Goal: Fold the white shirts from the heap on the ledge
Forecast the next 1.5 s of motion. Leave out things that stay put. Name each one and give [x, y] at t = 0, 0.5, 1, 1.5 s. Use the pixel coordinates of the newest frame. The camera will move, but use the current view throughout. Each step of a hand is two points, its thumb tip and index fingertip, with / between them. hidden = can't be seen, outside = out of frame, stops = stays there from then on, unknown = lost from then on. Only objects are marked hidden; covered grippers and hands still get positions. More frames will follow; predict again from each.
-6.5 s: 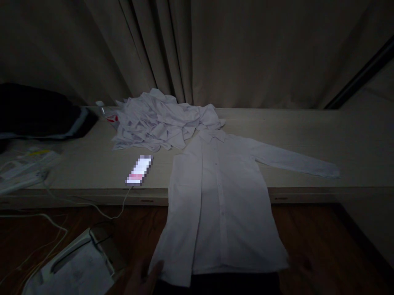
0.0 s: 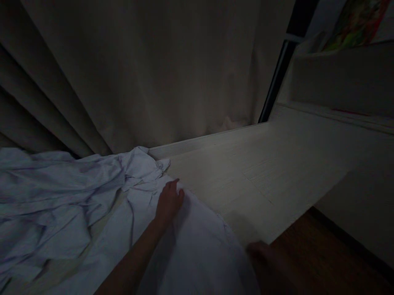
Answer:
white button-up shirt: [175, 258] [165, 252] stops
left hand: [182, 192]/[180, 184] [210, 257]/[208, 234] [211, 259]/[210, 233] [236, 273]/[228, 239]

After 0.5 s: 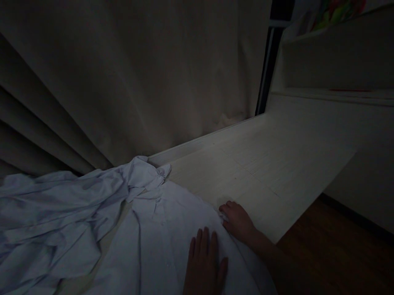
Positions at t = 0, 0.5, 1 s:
left hand: [221, 258]/[217, 235] [222, 260]/[219, 234] [250, 272]/[238, 238]
right hand: [226, 220]/[220, 212] [227, 203]/[224, 203] [225, 209]/[220, 204]

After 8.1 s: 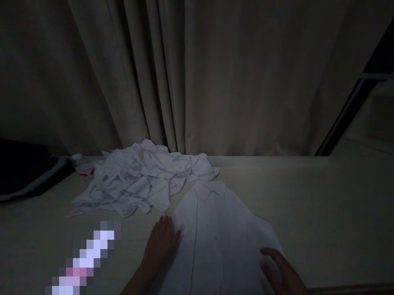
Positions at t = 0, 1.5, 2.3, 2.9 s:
white button-up shirt: [217, 254] [211, 238] [212, 237] [212, 234]
left hand: [178, 232]/[171, 220] [198, 200]/[196, 192] [199, 193]/[194, 185] [204, 194]/[200, 184]

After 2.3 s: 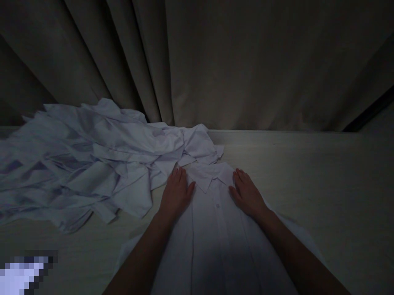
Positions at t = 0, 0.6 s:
left hand: [196, 185]/[188, 171] [204, 186]/[197, 170]
right hand: [229, 187]/[232, 173] [222, 184]/[222, 172]

